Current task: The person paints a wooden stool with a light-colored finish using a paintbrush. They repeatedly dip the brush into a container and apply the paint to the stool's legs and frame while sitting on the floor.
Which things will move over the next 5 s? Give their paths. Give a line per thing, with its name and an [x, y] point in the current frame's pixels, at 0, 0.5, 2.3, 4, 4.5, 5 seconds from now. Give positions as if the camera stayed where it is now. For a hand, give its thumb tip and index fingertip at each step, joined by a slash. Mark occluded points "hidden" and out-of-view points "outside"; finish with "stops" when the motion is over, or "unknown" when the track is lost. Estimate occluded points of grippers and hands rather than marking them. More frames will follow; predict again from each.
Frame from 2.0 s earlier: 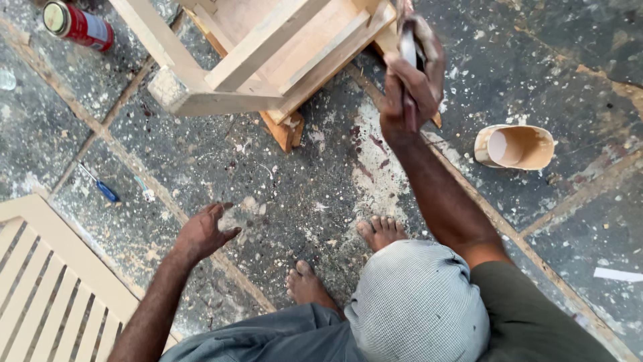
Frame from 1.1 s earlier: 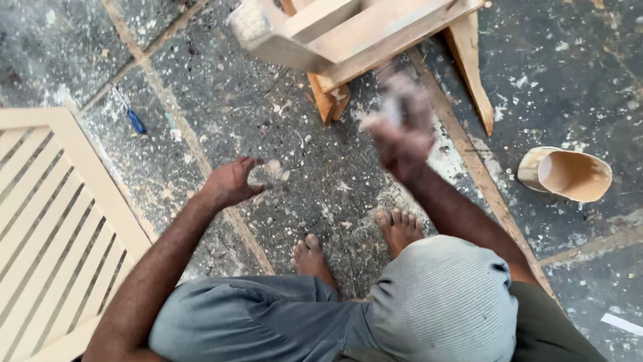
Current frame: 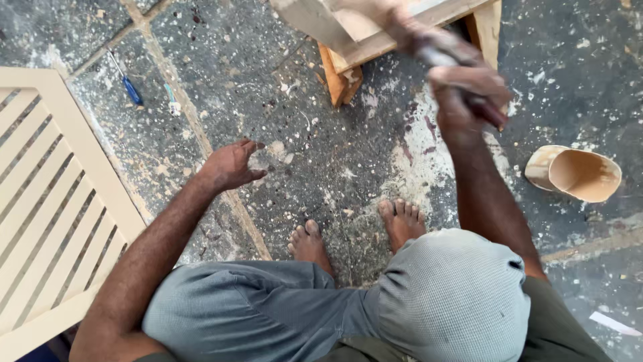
paintbrush with dark red handle: [434, 54] [607, 36] hidden hidden hidden hidden
left hand: [268, 175]/[261, 144] [263, 174]/[256, 144] [275, 173]/[269, 139] [281, 176]/[278, 142] [283, 176]/[279, 141] [274, 175]/[272, 143]
right hand: [432, 86]/[435, 89] [583, 66]/[589, 65] unknown

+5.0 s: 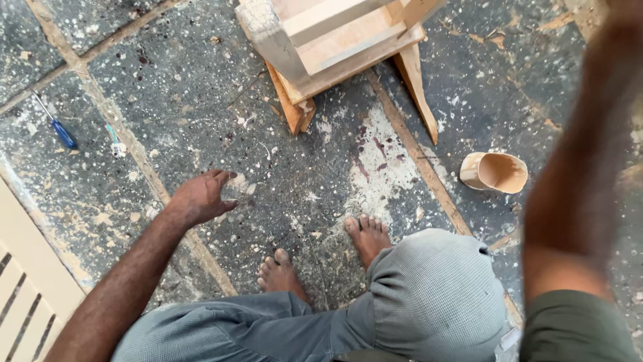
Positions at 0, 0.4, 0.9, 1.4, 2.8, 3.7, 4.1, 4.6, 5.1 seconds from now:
paintbrush with dark red handle: hidden [375, 92] [439, 72] [366, 85] [485, 58] [473, 58] [576, 106] [443, 59] [442, 58]

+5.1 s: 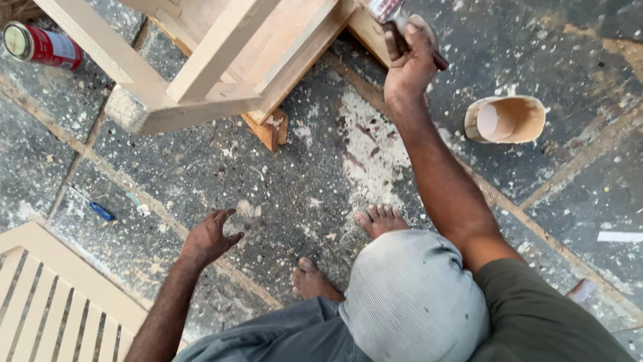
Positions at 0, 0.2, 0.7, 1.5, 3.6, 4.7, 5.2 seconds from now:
paintbrush with dark red handle: [394, 15] [402, 30] [404, 18] [402, 23] hidden hidden [409, 10]
right hand: [415, 26]/[415, 17] [415, 42]/[420, 33] [416, 25]/[419, 17] [413, 32]/[413, 23] unknown

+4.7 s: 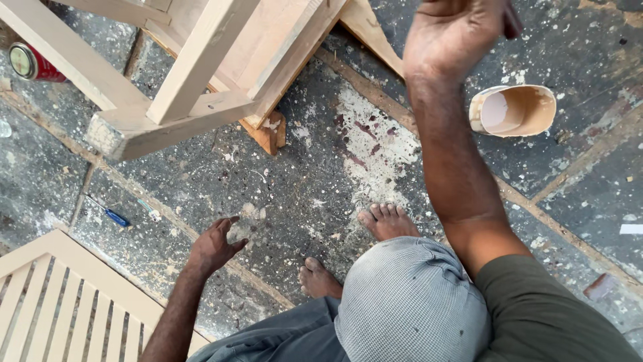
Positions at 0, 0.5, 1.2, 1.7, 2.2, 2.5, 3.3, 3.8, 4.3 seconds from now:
paintbrush with dark red handle: hidden [396, 5] [381, 17] [297, 142] [246, 167] [282, 119] [277, 127] [257, 141] [468, 130]

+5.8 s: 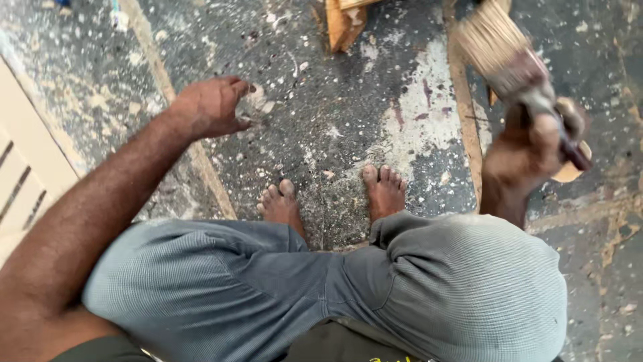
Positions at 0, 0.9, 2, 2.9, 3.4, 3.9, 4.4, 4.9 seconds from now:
paintbrush with dark red handle: [530, 88] [394, 31] [446, 23] [431, 25] [383, 18] [488, 5] [394, 17] [375, 53]
left hand: [249, 129]/[243, 87] [253, 130]/[247, 88] [256, 129]/[248, 90] [252, 129]/[246, 89] [249, 135]/[240, 101] [252, 129]/[246, 91] [250, 133]/[243, 98] [250, 132]/[246, 92]
right hand: [543, 120]/[561, 113] [386, 56]/[379, 64] [434, 50]/[422, 47] [405, 59]/[402, 67] [384, 48]/[371, 49] [438, 65]/[442, 62] [397, 45]/[380, 58] [374, 79]/[374, 85]

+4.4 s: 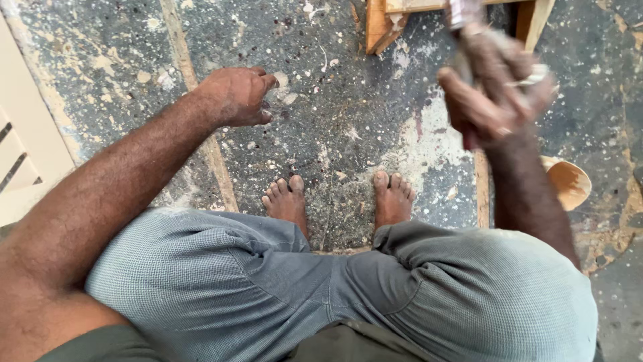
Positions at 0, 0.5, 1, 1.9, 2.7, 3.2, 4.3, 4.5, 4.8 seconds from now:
paintbrush with dark red handle: [463, 28] [413, 60] [423, 46] [421, 48] [411, 54] [417, 47] [423, 40] [456, 29] [498, 40]
right hand: [457, 56]/[441, 66] [406, 86]/[405, 92] [415, 66]/[417, 72] [412, 69]/[412, 82] [399, 83]/[404, 83] [408, 68]/[406, 79] [416, 70]/[409, 77] [443, 71]/[438, 70] [450, 73]/[448, 74]

